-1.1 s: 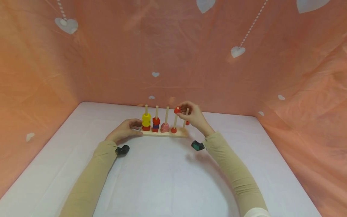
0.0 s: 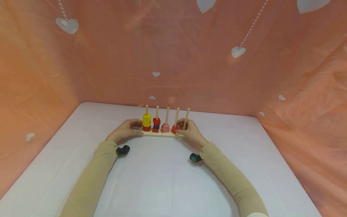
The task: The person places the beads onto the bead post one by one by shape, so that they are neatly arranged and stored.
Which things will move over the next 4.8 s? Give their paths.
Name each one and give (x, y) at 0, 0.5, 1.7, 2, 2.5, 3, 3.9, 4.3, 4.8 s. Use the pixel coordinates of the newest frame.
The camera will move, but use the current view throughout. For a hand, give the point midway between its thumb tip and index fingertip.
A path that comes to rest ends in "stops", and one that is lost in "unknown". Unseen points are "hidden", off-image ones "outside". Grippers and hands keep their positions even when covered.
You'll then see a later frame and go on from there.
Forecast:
red round bead: hidden (188, 122) (189, 121) (189, 121) (194, 117) (198, 104) (181, 105) (179, 106) (177, 110)
right hand: (173, 127) (184, 121) (185, 123) (186, 123) (191, 118) (194, 105) (179, 106) (176, 106) (175, 110)

